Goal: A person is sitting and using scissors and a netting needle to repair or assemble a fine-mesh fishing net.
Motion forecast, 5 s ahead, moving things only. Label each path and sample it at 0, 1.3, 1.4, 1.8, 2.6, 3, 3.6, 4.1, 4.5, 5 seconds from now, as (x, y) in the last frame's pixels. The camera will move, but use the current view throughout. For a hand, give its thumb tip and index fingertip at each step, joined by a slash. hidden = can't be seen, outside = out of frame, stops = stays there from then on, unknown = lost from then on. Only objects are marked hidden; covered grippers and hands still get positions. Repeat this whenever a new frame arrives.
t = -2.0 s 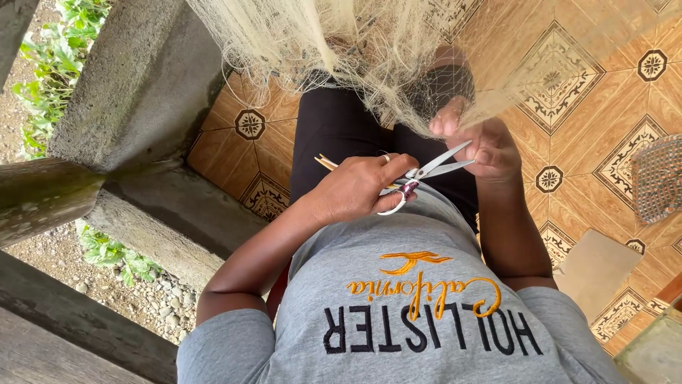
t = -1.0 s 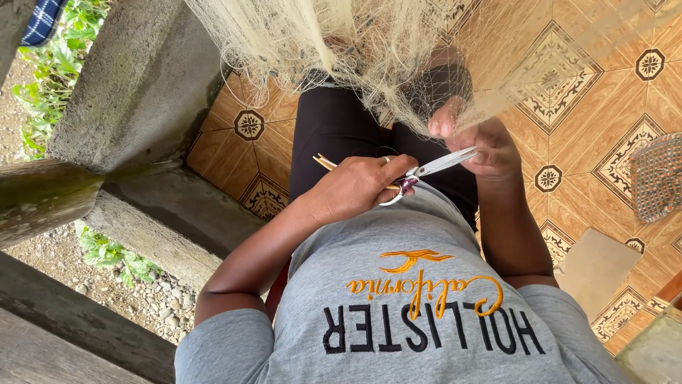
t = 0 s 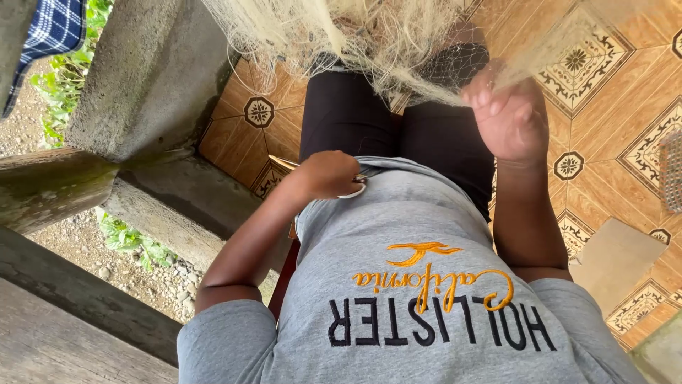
wooden netting needle: (290, 166) (324, 114) (331, 114) (315, 96) (306, 130) (311, 136) (312, 134) (309, 119) (311, 122) (315, 128)
cream fine-mesh fishing net: (357, 37) outside outside outside outside (344, 9) (339, 16) (341, 13) (340, 20) (361, 6)
left hand: (357, 184)/(338, 186) (415, 68)/(392, 37) (428, 66)/(412, 64) (347, 77)/(345, 88) (306, 94)/(313, 107) (315, 101)/(321, 113) (310, 96)/(317, 106) (318, 92)/(323, 103) (323, 97)/(328, 108) (331, 104)/(336, 114)
right hand: (521, 110)/(494, 115) (518, 115)/(496, 118) (517, 115)/(499, 119) (499, 99)/(518, 89) (478, 92)/(484, 77) (479, 109)/(503, 55) (477, 129)/(514, 78) (457, 118)/(450, 141) (455, 107)/(433, 111) (447, 110)/(441, 87)

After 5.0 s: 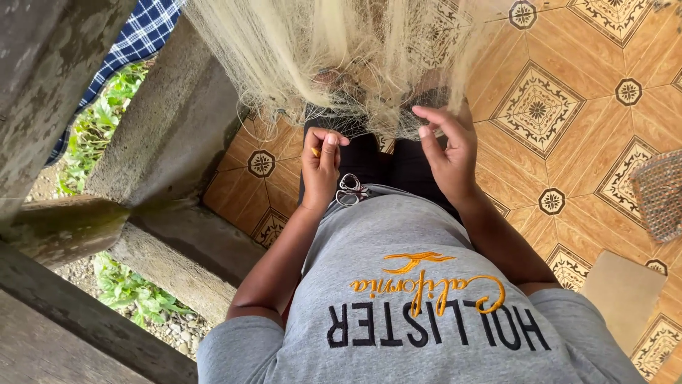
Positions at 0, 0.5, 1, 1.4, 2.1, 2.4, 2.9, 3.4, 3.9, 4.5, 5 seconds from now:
metal scissors: (353, 191) (353, 191) (353, 191) (353, 191) (353, 191) (353, 191) (353, 191) (353, 191) (359, 198) (344, 187) (379, 177)
wooden netting needle: (318, 154) (319, 154) (324, 172) (339, 163) (341, 173) (334, 176) (331, 182) (333, 172) (297, 188) (266, 189) (318, 188)
cream fine-mesh fishing net: (352, 59) (350, 59) (341, 72) (341, 78) (338, 80) (333, 82) (329, 70) (326, 74) (338, 92) (337, 69) (328, 65)
left hand: (331, 134)/(335, 142) (335, 136)/(338, 142) (374, 162)/(369, 145) (397, 155)/(394, 138) (379, 157)/(376, 155) (387, 165)/(384, 160) (385, 173)/(383, 168) (370, 152)/(367, 150) (361, 195)/(357, 191) (316, 191)/(328, 183) (373, 190)/(376, 167)
right hand: (422, 127)/(415, 109) (408, 124)/(405, 121) (401, 137)/(397, 136) (400, 150)/(398, 148) (402, 147)/(396, 145) (395, 160)/(386, 150) (385, 156)/(378, 150) (391, 152)/(391, 149) (403, 124)/(403, 123) (422, 108)/(424, 114) (407, 128)/(408, 127)

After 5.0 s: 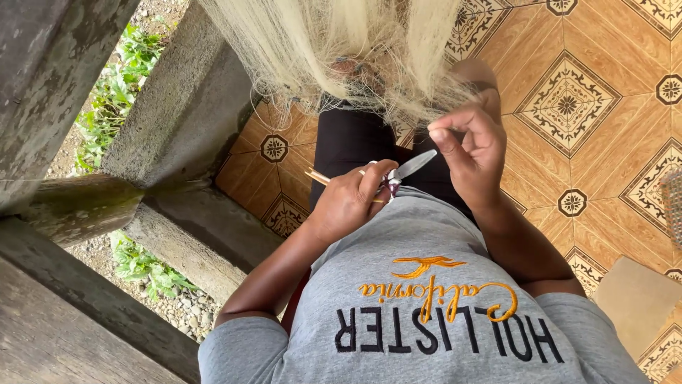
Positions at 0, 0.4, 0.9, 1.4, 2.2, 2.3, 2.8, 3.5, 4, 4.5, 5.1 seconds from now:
metal scissors: (397, 176) (401, 168) (398, 161) (396, 161) (394, 161) (394, 161) (341, 207) (381, 192) (365, 188) stops
wooden netting needle: (332, 183) (328, 184) (329, 182) (328, 182) (327, 181) (328, 180) (271, 192) (322, 191) (322, 164) (357, 104) (337, 150)
cream fine-mesh fishing net: (352, 55) (351, 56) (348, 61) (347, 65) (347, 66) (348, 66) (365, 81) (356, 55) (360, 49) (373, 38) (355, 56)
left hand: (390, 189)/(395, 166) (392, 185)/(393, 158) (391, 179)/(390, 152) (389, 177)/(390, 153) (388, 178)/(387, 153) (388, 177)/(389, 153) (340, 212)/(323, 213) (374, 195)/(371, 185) (391, 151)/(386, 141) (393, 117)/(389, 125) (376, 150)/(372, 127)
right hand: (433, 128)/(434, 126) (432, 131)/(433, 129) (422, 139)/(424, 138) (419, 141)/(423, 141) (419, 141)/(427, 145) (418, 142)/(427, 146) (449, 108)/(452, 112) (513, 97)/(523, 83) (511, 121)/(514, 103) (515, 122)/(521, 103) (478, 126)/(488, 107)

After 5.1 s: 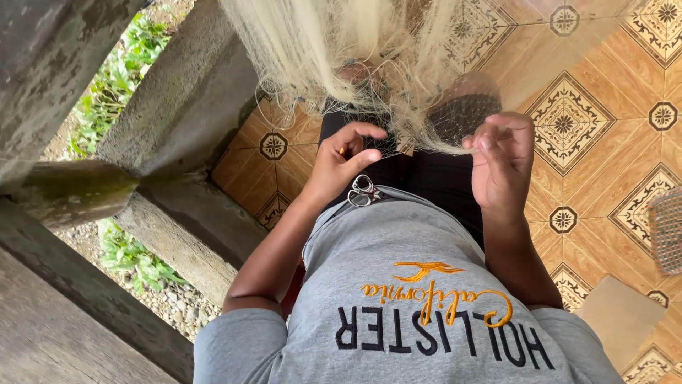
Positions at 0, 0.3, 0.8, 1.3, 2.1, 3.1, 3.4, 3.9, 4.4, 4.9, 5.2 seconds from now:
wooden netting needle: (342, 151) (328, 144) (332, 146) (341, 147) (343, 145) (358, 166) (355, 165) (354, 166) (352, 166) (352, 160) (321, 150)
cream fine-mesh fishing net: (368, 60) (360, 65) (363, 62) (370, 64) (369, 66) (372, 67) (373, 70) (371, 73) (369, 73) (370, 75) (387, 94)
left hand: (382, 155)/(378, 131) (353, 126)/(359, 133) (350, 123)/(359, 133) (360, 127)/(365, 140) (356, 117)/(364, 129) (397, 164)/(394, 163) (393, 160)/(391, 160) (395, 161)/(391, 162) (391, 158)/(387, 159) (379, 140)/(378, 147) (334, 122)/(304, 98)
right hand: (483, 138)/(494, 120) (478, 134)/(482, 125) (461, 127)/(474, 120) (466, 112)/(505, 102) (475, 144)/(518, 110) (429, 151)/(441, 132) (435, 138)/(441, 135) (423, 154)/(438, 135) (435, 140)/(442, 138) (448, 141)/(452, 143) (459, 133)/(470, 134)

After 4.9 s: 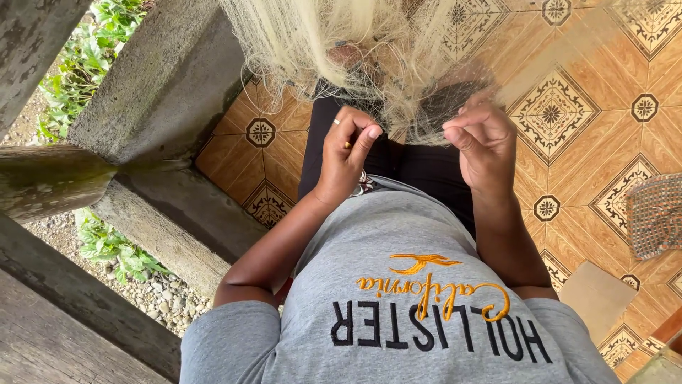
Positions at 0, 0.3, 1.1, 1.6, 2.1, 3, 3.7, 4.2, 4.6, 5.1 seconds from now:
metal scissors: (364, 185) (364, 185) (363, 189) (427, 171) (429, 165) stops
wooden netting needle: (347, 146) (315, 136) (285, 174) (341, 165) (341, 156) stops
cream fine-mesh fishing net: (368, 55) (386, 76) (379, 39) (375, 45) (381, 47) stops
left hand: (376, 125)/(374, 133) (330, 105)/(297, 79) (340, 199)/(359, 174) (415, 190)/(419, 162) (408, 182)/(423, 158) (406, 178)/(425, 152) (409, 181)/(423, 158) (407, 180)/(418, 161) (401, 180)/(417, 160) (407, 184)/(419, 162)
right hand: (447, 127)/(451, 129) (460, 120)/(471, 121) (488, 130)/(493, 127) (481, 139)/(485, 135) (476, 153)/(481, 143) (470, 154)/(475, 145) (460, 158)/(467, 154) (459, 162)/(461, 153) stops

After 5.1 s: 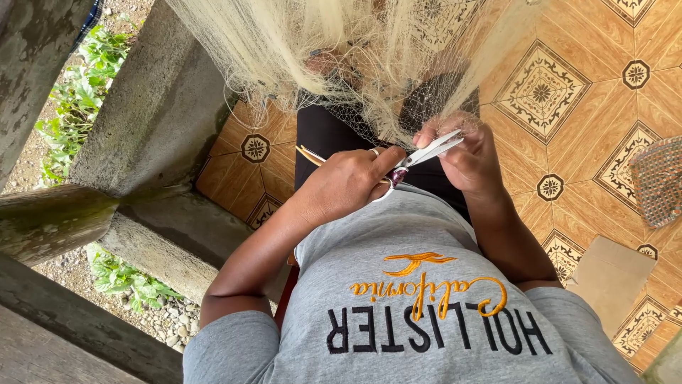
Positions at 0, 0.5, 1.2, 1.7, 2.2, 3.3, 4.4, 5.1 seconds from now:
metal scissors: (406, 163) (408, 165) (328, 206) (354, 185) (354, 186) (350, 192) stops
wooden netting needle: (321, 162) (323, 162) (255, 187) (292, 192) (295, 190) (376, 123) (358, 129) (358, 134)
cream fine-mesh fishing net: (348, 58) (352, 56) (343, 57) (333, 66) (337, 59) (346, 57) (340, 62) (341, 63)
left hand: (388, 184)/(396, 161) (386, 183)/(399, 160) (330, 210)/(335, 206) (336, 182)/(343, 178) (347, 198)/(347, 182) (412, 129)/(411, 127) (391, 119)/(386, 129) (391, 123)/(383, 133)
right hand: (437, 157)/(436, 149) (437, 161)/(434, 152) (473, 119)/(476, 116) (501, 93)/(503, 94) (487, 102)/(490, 106) (492, 116)/(492, 114) (485, 123)/(484, 120) (476, 126)/(477, 119)

